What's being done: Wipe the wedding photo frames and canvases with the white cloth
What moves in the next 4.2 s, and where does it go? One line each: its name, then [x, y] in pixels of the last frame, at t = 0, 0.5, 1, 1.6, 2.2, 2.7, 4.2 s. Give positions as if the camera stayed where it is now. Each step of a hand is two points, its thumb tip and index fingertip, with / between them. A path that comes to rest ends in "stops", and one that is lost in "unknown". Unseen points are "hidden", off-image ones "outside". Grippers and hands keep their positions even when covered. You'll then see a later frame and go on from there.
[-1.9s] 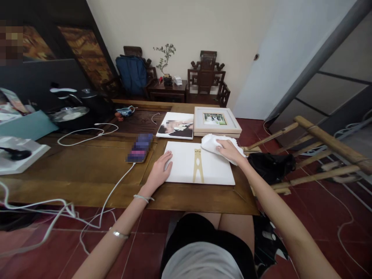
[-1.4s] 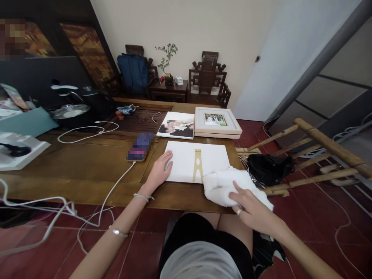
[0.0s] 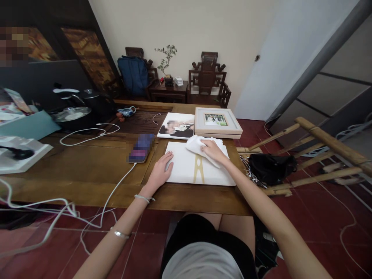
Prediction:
white cloth: [205, 148] [205, 175] [197, 148] [194, 184] [183, 159] [199, 157] [221, 150]
left hand: [173, 163]/[175, 156] [173, 163]/[175, 156] [173, 163]/[175, 156] [171, 162]/[175, 156] [162, 156]/[165, 145] [173, 160]/[176, 156] [173, 163]/[176, 156]
right hand: [203, 148]/[199, 150] [196, 192]/[189, 191] [188, 154]/[182, 152] [181, 202]/[176, 200] [174, 176]/[168, 175] [190, 162]/[185, 160] [222, 149]/[219, 151]

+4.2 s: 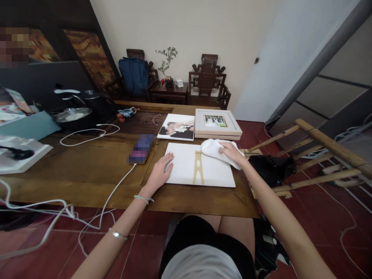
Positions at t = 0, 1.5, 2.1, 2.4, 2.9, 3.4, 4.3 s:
white cloth: [221, 151] [207, 176] [203, 147] [202, 172] [200, 151] [190, 182] [198, 145]
left hand: [173, 164]/[176, 157] [173, 164]/[176, 157] [173, 164]/[176, 157] [173, 164]/[176, 157] [174, 162]/[176, 157] [165, 158]/[171, 150] [174, 164]/[177, 157]
right hand: [222, 150]/[219, 153] [202, 190]/[193, 190] [194, 151]/[189, 149] [191, 189]/[184, 187] [189, 158]/[184, 155] [183, 204]/[179, 205] [194, 143]/[189, 146]

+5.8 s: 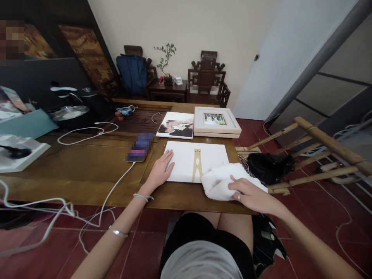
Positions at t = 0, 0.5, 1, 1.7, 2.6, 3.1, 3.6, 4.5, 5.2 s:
white cloth: [230, 182] [209, 149] [203, 179] [184, 171] [225, 148] [230, 164] [238, 161] [255, 156] [233, 162]
dark wedding photo panel with white back and stand: [197, 162] [197, 162] [197, 162] [197, 162] [197, 162] [198, 165] [189, 169] [172, 176] [162, 178]
left hand: [174, 163]/[176, 153] [174, 163]/[176, 153] [174, 163]/[175, 153] [160, 154]/[167, 146] [173, 163]/[169, 152] [159, 154]/[159, 147] [159, 166]/[157, 144] [147, 210]/[144, 191] [146, 212]/[139, 207]
right hand: [235, 194]/[233, 199] [204, 152]/[198, 154] [210, 196]/[206, 203] [179, 192]/[172, 195] [218, 152]/[213, 153] [221, 177]/[218, 178] unknown

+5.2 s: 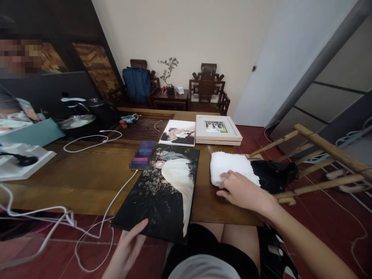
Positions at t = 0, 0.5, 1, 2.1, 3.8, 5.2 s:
white cloth: [233, 170] [233, 171] [233, 171] [233, 171] [233, 171] [274, 164]
dark wedding photo panel with white back and stand: [164, 187] [160, 190] [158, 189] [168, 145] [179, 133] [179, 133]
white wedding couple portrait panel: [178, 133] [178, 133] [175, 133] [219, 136] [179, 187] [192, 199]
left hand: [146, 222]/[140, 217] [142, 219]/[138, 207] [144, 221]/[137, 217] [165, 153]/[166, 148] [170, 225]/[170, 210] [176, 219]/[181, 218]
right hand: [217, 187]/[222, 189] [184, 147]/[179, 137] [180, 144]/[173, 136] [252, 154]/[238, 145] [215, 219]/[207, 200] [275, 169]/[285, 172]

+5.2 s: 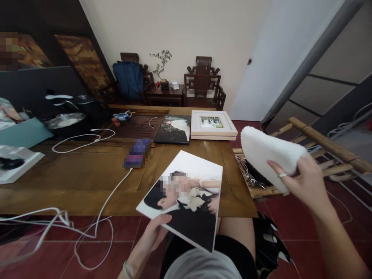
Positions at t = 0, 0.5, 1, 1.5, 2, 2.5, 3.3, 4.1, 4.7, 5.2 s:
white cloth: [269, 157] [232, 184] [228, 188] [224, 191] [219, 151] [229, 193] [223, 167] [217, 149] [222, 173] [219, 159]
white wedding couple portrait panel: [186, 195] [196, 201] [196, 177] [198, 173] [198, 167] stops
left hand: [172, 216]/[177, 214] [175, 205]/[185, 199] [181, 183]/[176, 170] [177, 176]/[181, 166] [183, 181]/[182, 165] [183, 178]/[183, 164] [184, 175]/[184, 162] [183, 174]/[184, 162] [183, 175]/[184, 163] [180, 172]/[182, 161]
right hand: [270, 161]/[280, 164] [239, 202]/[236, 211] [228, 208]/[224, 216] [233, 215]/[224, 220] [222, 162]/[210, 155] [241, 218]/[226, 219] [231, 184]/[215, 180] [223, 160]/[211, 154] [234, 191]/[216, 187] [224, 174]/[210, 169]

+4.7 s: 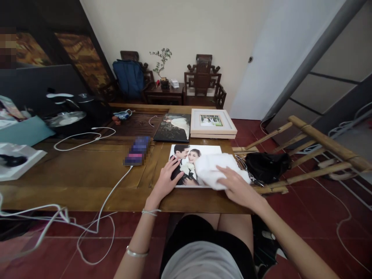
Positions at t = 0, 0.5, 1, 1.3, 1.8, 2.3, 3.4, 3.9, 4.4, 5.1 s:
white cloth: [221, 170] [218, 157] [223, 182] [213, 151] [214, 171] [210, 161] [205, 165] [193, 165] [214, 168] [209, 147]
left hand: [183, 172]/[183, 161] [179, 170]/[181, 159] [180, 170]/[182, 159] [179, 170]/[182, 159] [177, 169]/[180, 158] [177, 169]/[181, 159] [177, 169]/[181, 159] [169, 165]/[171, 151] [179, 169]/[182, 159] [178, 169]/[181, 160]
right hand: [233, 188]/[215, 184] [223, 172]/[209, 167] [232, 203]/[215, 201] [218, 163]/[205, 156] [217, 188]/[203, 185] [213, 177]/[200, 173] [207, 180]/[193, 175] [193, 181]/[182, 181] [220, 186]/[202, 181] [211, 159]/[199, 153]

